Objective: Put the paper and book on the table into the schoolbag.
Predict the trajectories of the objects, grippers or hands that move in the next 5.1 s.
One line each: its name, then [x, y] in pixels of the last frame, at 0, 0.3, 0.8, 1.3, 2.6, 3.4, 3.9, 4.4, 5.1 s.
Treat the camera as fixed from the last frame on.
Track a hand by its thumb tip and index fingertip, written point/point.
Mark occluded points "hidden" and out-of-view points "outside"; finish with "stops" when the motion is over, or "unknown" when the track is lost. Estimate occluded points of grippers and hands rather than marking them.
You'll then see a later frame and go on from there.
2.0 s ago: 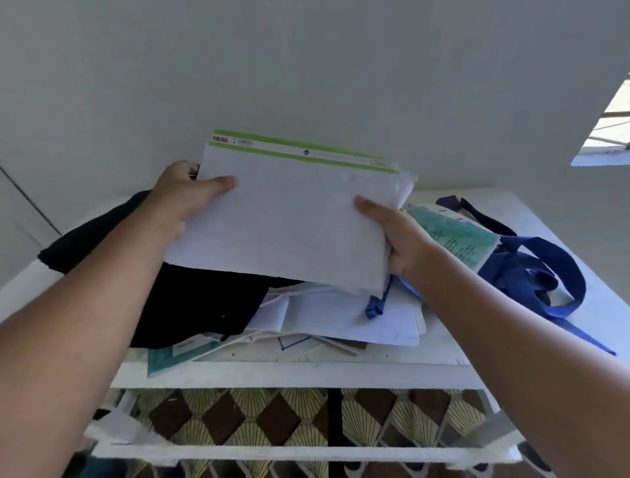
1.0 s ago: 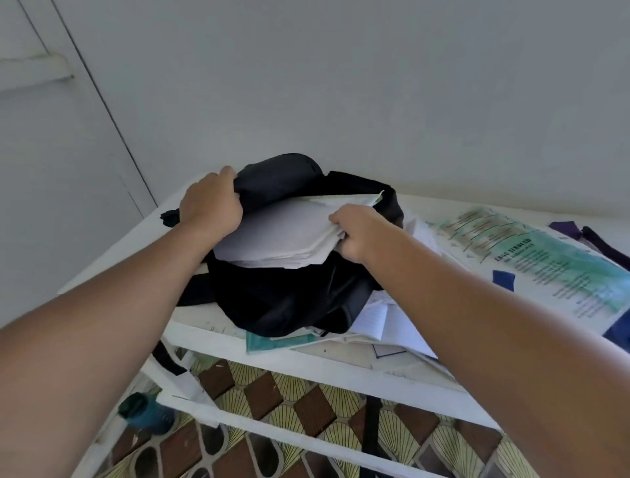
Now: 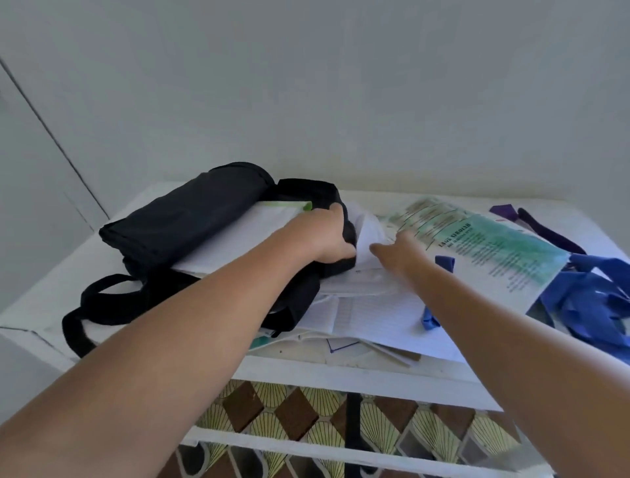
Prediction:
black schoolbag: [202, 241] [213, 238] [222, 236] [272, 216] [272, 216] [272, 216] [272, 216] [272, 216] [215, 241]
stack of printed papers: [359, 258] [335, 251] [344, 244] [448, 247] [503, 145] [470, 172] [453, 177] [460, 265] [467, 260]
left hand: [350, 246]/[330, 216] [300, 199]/[284, 199] [297, 206]/[287, 197] [429, 216]/[396, 181] [454, 126]/[451, 124] [429, 168]/[433, 148] [417, 198]/[406, 182] [436, 264]/[401, 220] [296, 211]/[297, 205]
right hand: [374, 244]/[400, 238] [351, 222]/[377, 250] [357, 231]/[380, 220] [491, 225]/[511, 206] [538, 163]/[532, 168] [500, 214]/[516, 189] [491, 208]/[498, 202] [503, 267]/[532, 248] [330, 239]/[358, 244]

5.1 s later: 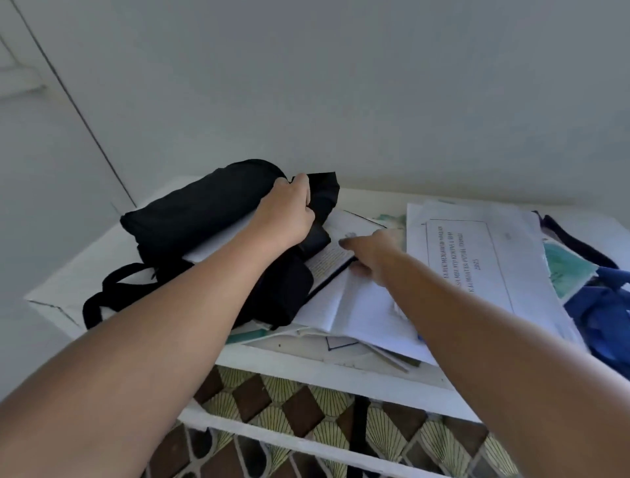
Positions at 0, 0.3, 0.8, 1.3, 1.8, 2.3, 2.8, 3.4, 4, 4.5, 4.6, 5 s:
black schoolbag: [217, 232] [218, 228] [220, 230] [247, 214] stops
stack of printed papers: [482, 266] [482, 266] [482, 266] [482, 266] [480, 277] [477, 277] [603, 225] [510, 248] [443, 310] [428, 338] [429, 336] hidden
clear document file with black spine: [337, 246] [339, 245] [343, 237] [391, 246] [403, 259] [397, 262] [417, 266] [429, 250] [457, 259] [449, 263] [453, 260] [482, 188]
left hand: [301, 207]/[303, 201] [304, 209]/[305, 203] [302, 212]/[307, 203] [430, 241]/[396, 218] [434, 271]/[424, 253] [432, 267]/[415, 255] [449, 243]/[438, 242] [397, 173]/[397, 185] [465, 201]/[452, 211] [418, 243]/[397, 241] [426, 247]/[407, 237] [423, 203]/[417, 189]
right hand: [337, 237]/[366, 244] [340, 239]/[358, 248] [350, 238]/[366, 234] [432, 221]/[430, 215] [505, 258]/[553, 250] [502, 254]/[514, 252] outside [563, 258]/[572, 241] [490, 248]/[477, 258] [483, 237]/[492, 252] [485, 242]/[492, 252] [507, 204]/[508, 202]

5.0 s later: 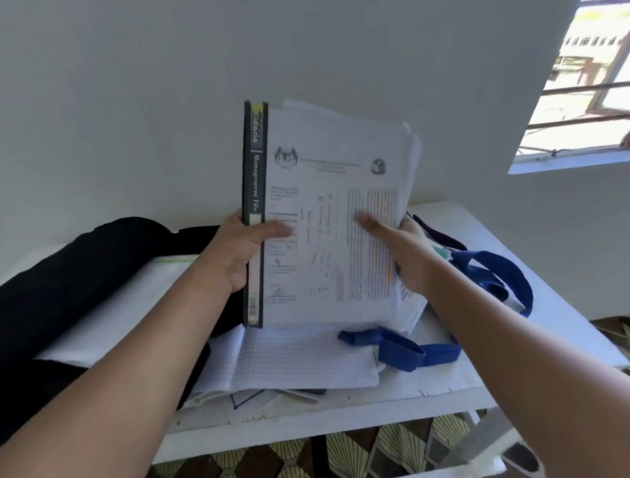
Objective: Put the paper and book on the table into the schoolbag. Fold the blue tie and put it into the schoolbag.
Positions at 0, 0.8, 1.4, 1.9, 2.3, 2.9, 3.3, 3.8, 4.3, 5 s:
black schoolbag: [89, 291] [89, 291] [89, 291] [89, 291] [89, 291] [87, 351] [98, 355] [102, 292] stops
stack of printed papers: hidden hidden hidden hidden [170, 349] [133, 348] [132, 353] hidden hidden hidden
clear document file with black spine: [325, 217] [360, 171] [285, 223] [239, 261] [189, 292] [113, 298] [104, 318] [115, 312] stops
blue tie: [482, 284] [482, 284] [482, 284] [482, 284] [482, 284] [482, 284] [482, 284] [482, 284] [467, 301] [447, 288]
left hand: [291, 235]/[287, 221] [315, 213]/[282, 239] [238, 212]/[241, 200] [173, 210]/[134, 194] [110, 286]/[130, 298] [18, 280]/[57, 272] [53, 293]/[78, 289] [306, 258]/[303, 235] [408, 293]/[387, 285] [427, 288]/[402, 282]
right hand: [360, 222]/[367, 217] [379, 192]/[389, 181] [415, 169]/[403, 189] [304, 243]/[300, 239] [237, 259]/[243, 259] [155, 275]/[166, 268] [134, 275]/[162, 268] [335, 234]/[347, 217] [449, 290]/[471, 272] [409, 234]/[405, 228]

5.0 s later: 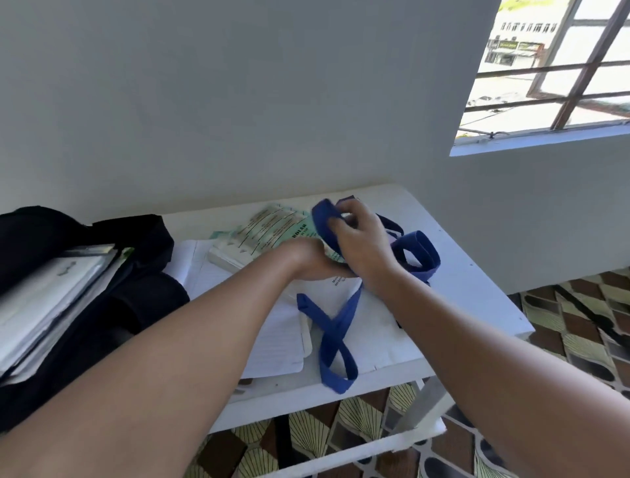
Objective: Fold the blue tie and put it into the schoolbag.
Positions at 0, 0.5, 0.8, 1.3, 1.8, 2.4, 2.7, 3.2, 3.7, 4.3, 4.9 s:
blue tie: [364, 271] [178, 261] [139, 243] [79, 240] [237, 286] [234, 253] [210, 258] [194, 242] [164, 243] [193, 264] [187, 266]
left hand: [354, 272]/[334, 266] [210, 190]/[206, 200] [204, 226]/[193, 225] [182, 207]/[187, 208] [265, 265]/[274, 236] [254, 269]/[226, 245] [276, 265]/[285, 232] [235, 174]/[227, 204] [238, 205]/[227, 209] [243, 217]/[245, 233] [230, 201]/[211, 216]
right hand: [334, 218]/[331, 213] [267, 212]/[278, 209] [280, 221]/[260, 219] [206, 198]/[217, 174] [274, 276]/[284, 264] [287, 260]/[289, 258] [281, 249]/[281, 246] [279, 303]/[289, 301] [263, 221]/[231, 212] [271, 233]/[268, 227] [274, 223]/[261, 217]

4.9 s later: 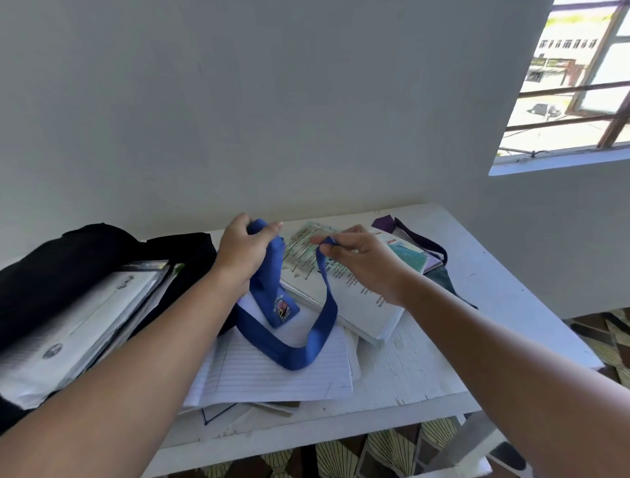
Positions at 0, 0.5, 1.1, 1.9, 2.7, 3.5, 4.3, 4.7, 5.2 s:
blue tie: [276, 291] [304, 276] [305, 273] [291, 229] [292, 238] [279, 282] [281, 278] [289, 286] [290, 275]
left hand: [279, 222]/[261, 235] [303, 224]/[312, 222] [309, 224]/[316, 213] [280, 177]/[290, 177] [293, 237]/[266, 244] [236, 218]/[217, 219] [275, 230]/[291, 226] [285, 247]/[293, 258] [290, 242]/[311, 240]
right hand: [323, 244]/[311, 238] [317, 226]/[312, 226] [315, 223]/[314, 220] [285, 264]/[281, 255] [323, 235]/[317, 192] [331, 280]/[337, 231] [295, 216]/[298, 216] [311, 295]/[328, 295] [285, 224]/[301, 227]

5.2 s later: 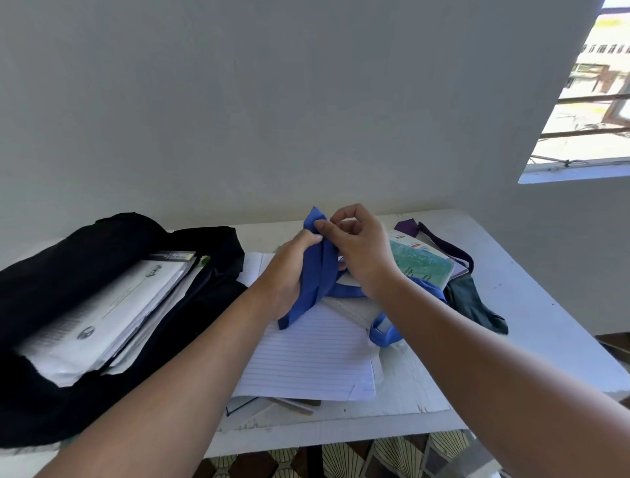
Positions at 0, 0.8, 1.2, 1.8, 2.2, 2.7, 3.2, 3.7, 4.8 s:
blue tie: [317, 274] [313, 268] [309, 263] [302, 270] [275, 246] [320, 265] [310, 231] [296, 255] [317, 235]
left hand: [319, 241]/[339, 240] [312, 225]/[328, 228] [308, 227]/[318, 221] [272, 205]/[317, 231] [227, 199]/[236, 197] [334, 261]/[339, 248] [284, 238]/[279, 234] [280, 228]/[262, 226] [308, 249]/[311, 246]
right hand: [315, 223]/[331, 227] [314, 219]/[321, 221] [321, 207]/[330, 205] [283, 248]/[290, 247] [308, 293]/[309, 281] [363, 252]/[349, 235] [372, 239]/[367, 234] [348, 282]/[353, 254] [343, 191]/[347, 185]

